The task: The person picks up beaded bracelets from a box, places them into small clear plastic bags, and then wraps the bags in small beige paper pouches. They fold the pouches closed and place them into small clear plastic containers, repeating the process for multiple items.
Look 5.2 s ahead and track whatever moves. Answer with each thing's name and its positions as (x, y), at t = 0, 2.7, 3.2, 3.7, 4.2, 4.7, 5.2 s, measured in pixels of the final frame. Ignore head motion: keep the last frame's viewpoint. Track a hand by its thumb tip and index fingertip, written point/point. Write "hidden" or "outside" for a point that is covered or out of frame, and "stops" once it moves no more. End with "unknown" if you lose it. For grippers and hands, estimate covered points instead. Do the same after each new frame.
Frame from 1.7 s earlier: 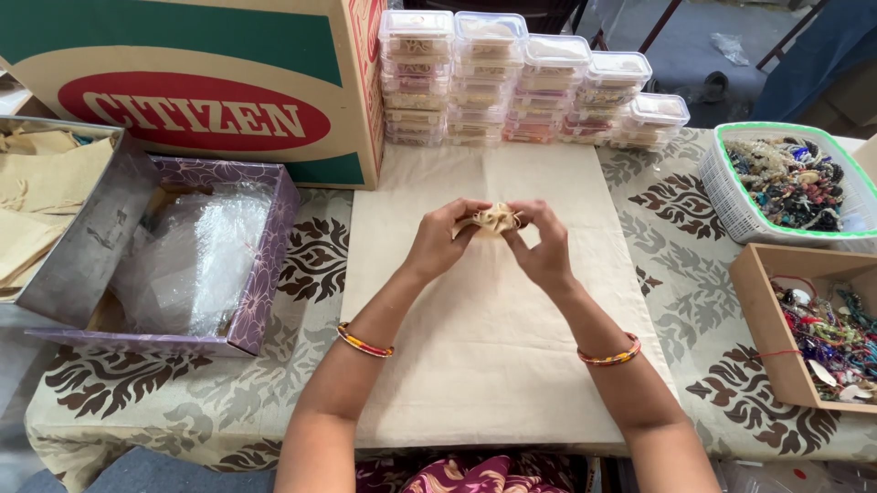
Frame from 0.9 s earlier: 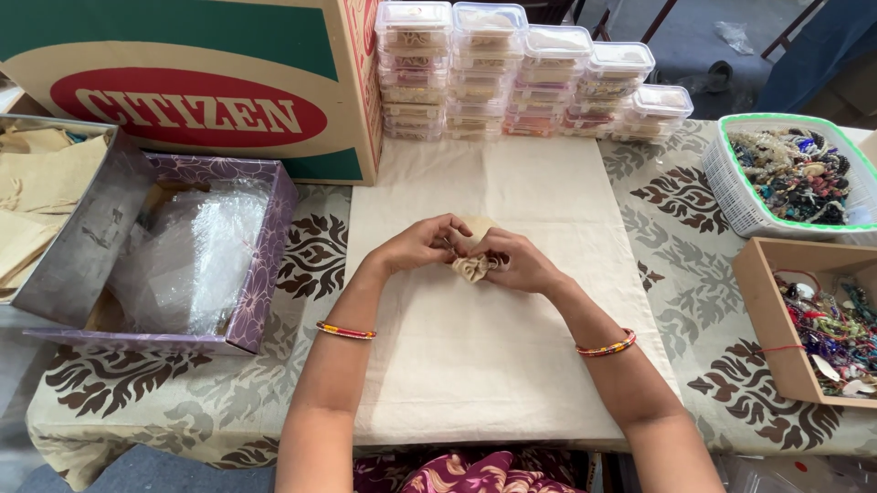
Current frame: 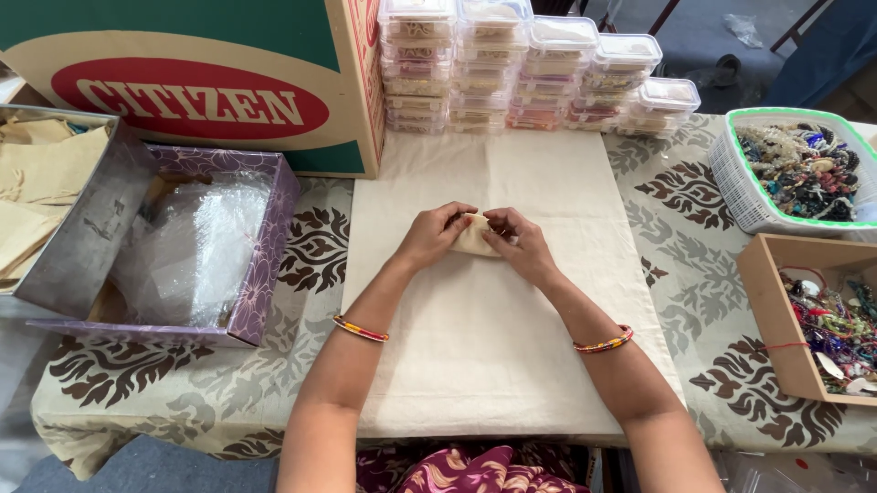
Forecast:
beige drawstring pouch: (474, 237) (467, 240) (469, 236) (453, 196) (466, 187) (523, 194) (519, 201)
left hand: (470, 220)/(474, 214) (450, 228)/(464, 224) (452, 224)/(468, 220) (445, 211)/(453, 189) (444, 209)/(448, 202) (476, 249)/(460, 185) (477, 229)/(471, 205)

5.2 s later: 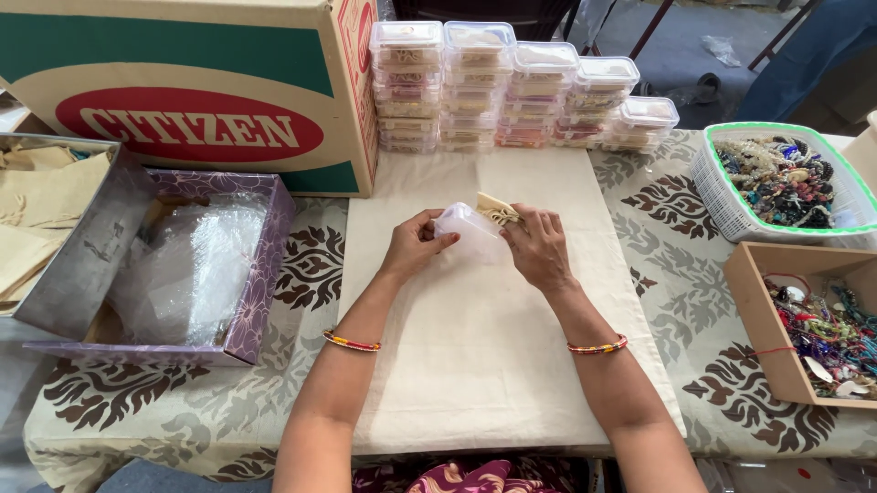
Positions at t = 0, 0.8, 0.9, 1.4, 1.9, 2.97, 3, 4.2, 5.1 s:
beige drawstring pouch: (496, 210) (489, 216) (490, 219) (480, 221) (502, 204) (474, 232) stops
left hand: (457, 237)/(452, 216) (475, 241)/(469, 201) (477, 242)/(473, 203) (484, 246)/(465, 208) (480, 261)/(457, 216) (464, 252)/(463, 234) (465, 252)/(463, 235) (462, 250)/(456, 250) (471, 247)/(454, 211)
right hand: (501, 234)/(505, 220) (480, 247)/(495, 230) (484, 244)/(496, 235) (482, 247)/(497, 235) (505, 226)/(515, 221) (489, 246)/(482, 243) (489, 246)/(482, 244) (477, 250)/(488, 213) (484, 248)/(502, 200)

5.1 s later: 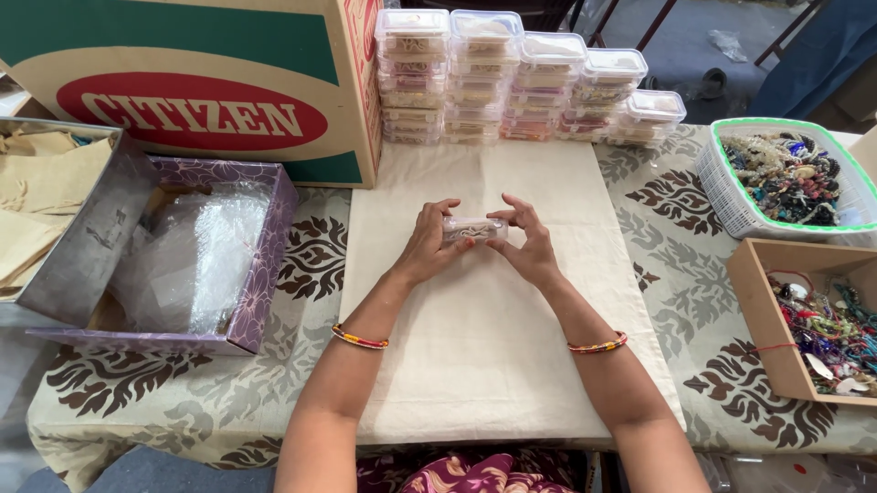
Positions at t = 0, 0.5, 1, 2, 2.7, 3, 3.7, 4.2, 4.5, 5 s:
beige drawstring pouch: (474, 231) (471, 226) (473, 238) (545, 33) hidden hidden hidden hidden hidden hidden
small clear plastic container: (474, 231) (472, 225) (473, 235) (540, 26) (551, 28) stops
dark red beaded bracelet: hidden hidden hidden hidden hidden hidden (791, 291) (856, 245) (713, 243) (487, 240)
left hand: (473, 241)/(456, 205) (466, 238)/(457, 214) (463, 228)/(459, 217) (474, 256)/(469, 209) (473, 258)/(472, 230) (470, 257)/(469, 234) (470, 256)/(468, 236) (470, 257)/(469, 238) (472, 257)/(471, 238) (461, 220)/(470, 225)
right hand: (486, 242)/(505, 195) (488, 235)/(500, 207) (491, 229)/(493, 217) (565, 48)/(564, 33) (842, 234)/(852, 229) (813, 307)/(841, 291) (798, 300)/(800, 286) outside outside (482, 206)/(483, 203)

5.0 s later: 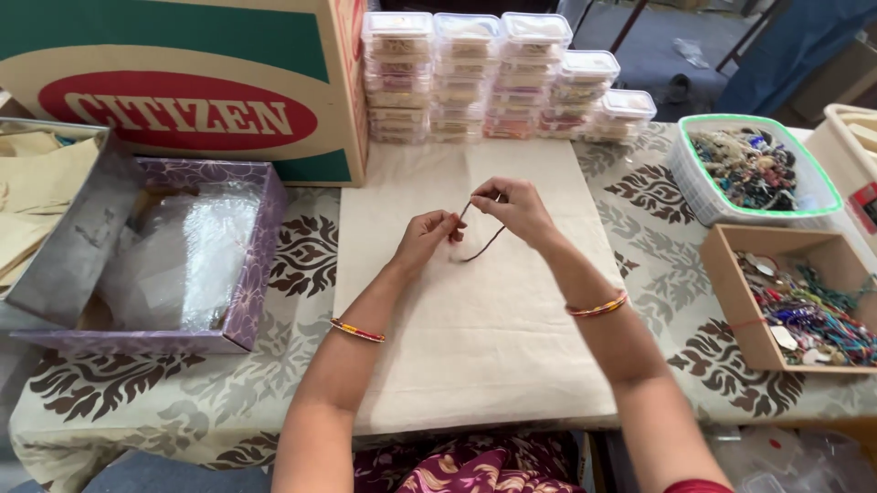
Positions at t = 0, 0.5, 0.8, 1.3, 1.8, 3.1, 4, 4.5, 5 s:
dark red beaded bracelet: (480, 236) (447, 228) (465, 231) (455, 228) (453, 212) (456, 220) (452, 228) (446, 234) (446, 237)
left hand: (453, 216)/(462, 221) (443, 207)/(447, 201) (458, 215)/(465, 220) (452, 214)/(453, 210) (450, 210)/(457, 202) (454, 225)/(457, 222) (443, 229)/(443, 222) (231, 210)/(238, 194) (199, 231)/(212, 224)
right hand: (475, 202)/(475, 199) (448, 240)/(450, 233) (469, 212)/(471, 212) (456, 231)/(456, 221) (461, 222)/(462, 214) (460, 226)/(464, 217) (456, 225)/(461, 220) (451, 229)/(457, 226) (450, 232)/(456, 229)

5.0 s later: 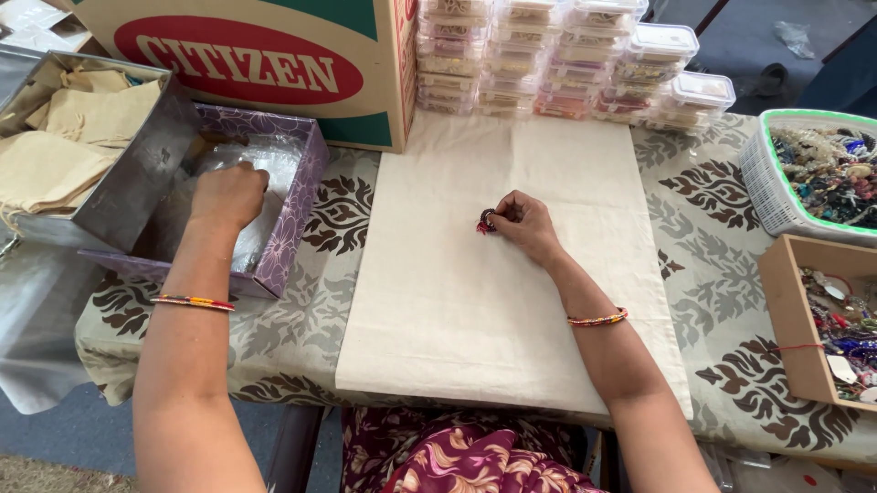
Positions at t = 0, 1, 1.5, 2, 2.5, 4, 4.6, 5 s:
dark red beaded bracelet: (486, 222) (486, 218) (486, 218) (487, 219) (487, 220) (533, 191) (529, 194) (518, 203)
small clear plastic bag: hidden hidden (260, 167) (260, 124) (349, 161) (443, 189) (508, 210) (510, 198)
small clear plastic bag: hidden hidden hidden (269, 158) (333, 181) (208, 193) stops
left hand: (250, 187)/(262, 182) (252, 175)/(276, 155) (245, 157)/(252, 158) (227, 71)/(213, 59) (309, 97)/(295, 96) (438, 174)/(439, 161) (511, 234)/(499, 177) (490, 225)/(491, 222)
right hand: (491, 218)/(498, 215) (491, 215)/(497, 212) (491, 216)/(497, 214) (490, 216)/(497, 213) (491, 216)/(497, 212) (536, 184)/(545, 188) (532, 188)/(541, 193) (519, 198)/(528, 200)

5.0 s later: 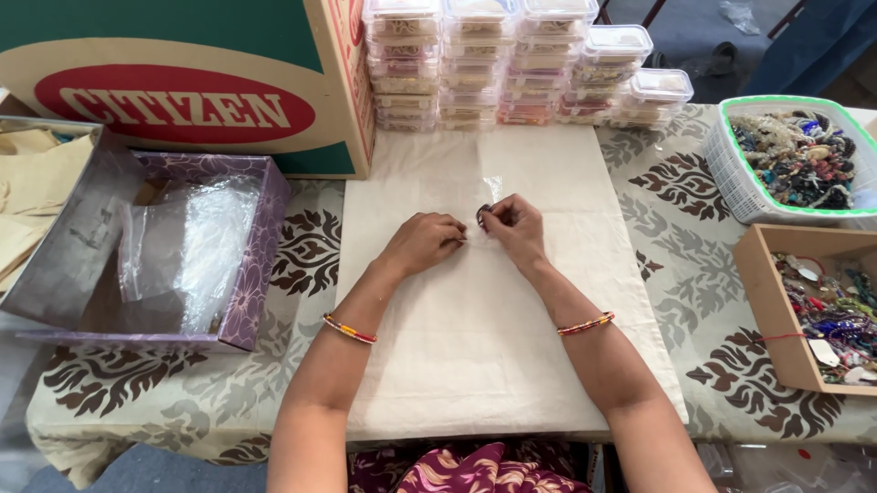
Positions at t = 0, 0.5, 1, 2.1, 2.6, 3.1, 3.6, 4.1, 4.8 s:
dark red beaded bracelet: (485, 216) (482, 212) (458, 238) (487, 211) (461, 229) (462, 230) (452, 226) (470, 232) (470, 239)
small clear plastic bag: (477, 212) (459, 220) (451, 218) (464, 212) (435, 196) (456, 219) (471, 212) (483, 207) (508, 221)
left hand: (459, 242)/(460, 239) (443, 231)/(436, 227) (435, 224)/(444, 221) (457, 236)/(451, 233) (440, 222)/(448, 220) (450, 252)/(466, 224) (450, 231)/(462, 198) (461, 225)/(462, 216) (467, 240)/(471, 230)
right hand: (486, 211)/(495, 212) (477, 216)/(490, 221) (464, 236)/(473, 235) (489, 215)/(499, 216) (464, 232)/(473, 232) (469, 232)/(477, 233) (458, 246)/(454, 229) (487, 209)/(499, 187) (527, 178)/(528, 170)

